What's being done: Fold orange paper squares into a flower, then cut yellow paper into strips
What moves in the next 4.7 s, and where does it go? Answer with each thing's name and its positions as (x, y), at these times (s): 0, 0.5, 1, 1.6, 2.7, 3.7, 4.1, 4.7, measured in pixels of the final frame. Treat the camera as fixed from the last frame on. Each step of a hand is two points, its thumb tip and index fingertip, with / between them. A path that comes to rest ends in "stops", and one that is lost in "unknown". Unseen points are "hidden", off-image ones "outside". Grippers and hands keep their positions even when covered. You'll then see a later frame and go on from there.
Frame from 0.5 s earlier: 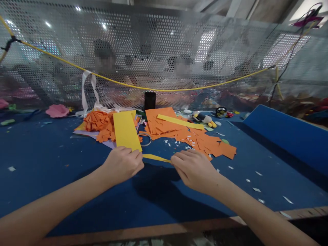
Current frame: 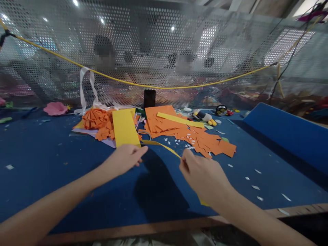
yellow paper strip: (172, 151) (151, 169) (159, 158) (163, 158) (163, 147) (166, 167) (172, 165) (171, 165)
left hand: (146, 146)/(141, 158) (170, 146)/(171, 156) (153, 153)/(148, 154) (149, 161)/(144, 163) (172, 153)/(159, 132) (169, 146)/(171, 144) (159, 143)/(163, 142) (142, 143)/(140, 127)
right hand: (185, 161)/(186, 165) (176, 129)/(170, 134) (174, 137)/(174, 140) (179, 136)/(179, 138) (169, 124)/(173, 129) (168, 138)/(167, 139) (169, 134)/(168, 134) (177, 165)/(181, 166)

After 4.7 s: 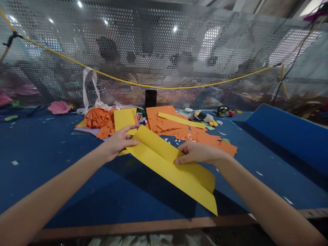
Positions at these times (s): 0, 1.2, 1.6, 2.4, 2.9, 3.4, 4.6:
yellow paper strip: (170, 164) (162, 179) (160, 173) (167, 169) (169, 169) (168, 168) (161, 170)
left hand: (142, 142)/(140, 126) (137, 206)/(147, 192) (139, 186)/(144, 189) (167, 201)/(170, 176) (166, 196)/(170, 172) (165, 194)/(169, 171) (153, 182)/(149, 183)
right hand: (176, 164)/(180, 166) (171, 188)/(167, 181) (178, 183)/(172, 186) (182, 164)/(184, 168) (187, 160)/(185, 160) (186, 158)/(184, 158) (169, 180)/(166, 179)

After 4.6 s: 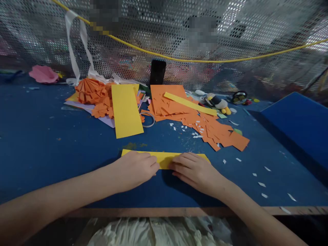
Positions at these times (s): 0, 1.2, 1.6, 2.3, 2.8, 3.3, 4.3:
yellow paper strip: (165, 160) (168, 144) (160, 140) (147, 160) (160, 153) (171, 152) (167, 157)
left hand: (155, 172)/(151, 173) (139, 132)/(136, 137) (127, 136)/(119, 138) (173, 134)/(181, 142) (176, 123)/(175, 123) (174, 104)/(170, 99) (169, 104)/(166, 99)
right hand: (174, 172)/(170, 169) (197, 138)/(194, 140) (198, 131)/(202, 136) (190, 108)/(192, 102) (180, 101)/(180, 104) (177, 94)/(176, 96) (168, 104)/(168, 105)

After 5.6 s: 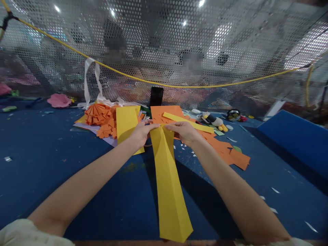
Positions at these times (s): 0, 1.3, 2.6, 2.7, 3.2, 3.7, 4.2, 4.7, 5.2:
yellow paper strip: (168, 178) (165, 162) (162, 148) (161, 147) (163, 143) (161, 141) (160, 140) stops
left hand: (162, 125)/(155, 121) (157, 123)/(155, 124) (160, 125)/(158, 128) (157, 124)/(157, 127) (157, 122)/(156, 126) (152, 123)/(145, 131) (152, 123)/(145, 130) (152, 124)/(145, 130) (152, 122)/(149, 132)

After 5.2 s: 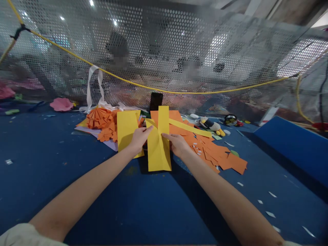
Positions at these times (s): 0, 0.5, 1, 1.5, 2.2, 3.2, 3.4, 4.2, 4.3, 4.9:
yellow paper strip: (159, 142) (158, 141) (155, 143) (156, 141) (159, 142) (161, 160) (160, 161) (162, 161) (161, 160) (162, 157)
left hand: (152, 127)/(149, 136) (149, 127)/(144, 135) (148, 126)/(145, 133) (151, 127)/(150, 132) (161, 132)/(159, 135) (161, 154)/(161, 155) (161, 153)/(161, 156) (162, 151)/(160, 155) (161, 150)/(159, 155) (157, 146)/(153, 155)
right hand: (161, 135)/(162, 136) (159, 135)/(160, 135) (158, 137)/(159, 137) (157, 137)/(158, 137) (159, 136)/(158, 135) (163, 154)/(160, 154) stops

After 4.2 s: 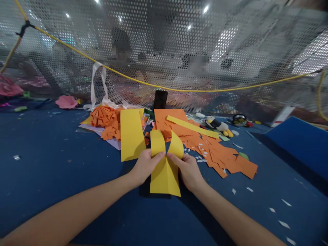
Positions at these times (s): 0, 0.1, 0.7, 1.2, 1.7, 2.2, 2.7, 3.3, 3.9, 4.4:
yellow paper strip: (166, 163) (165, 162) (166, 159) (168, 158) (173, 151) (169, 147) (175, 145) (193, 156) (174, 177) (169, 186)
yellow paper strip: hidden hidden hidden hidden hidden hidden (149, 136) (152, 138) (157, 137) (160, 134)
left hand: (166, 152)/(164, 157) (165, 152)/(163, 157) (161, 147)/(157, 156) (160, 149)/(152, 159) (157, 147)/(152, 156) (155, 146)/(149, 152) (148, 139)/(145, 142) (144, 152)/(143, 153) (141, 156)/(142, 149) (153, 138)/(152, 139)
right hand: (169, 154)/(167, 154) (168, 155)/(166, 156) (168, 156)/(165, 154) (168, 157)/(164, 155) (169, 153)/(166, 154) (167, 156)/(167, 160) (164, 159)/(167, 168) (201, 167)/(202, 167) (209, 186)/(204, 183) (200, 183)/(195, 181)

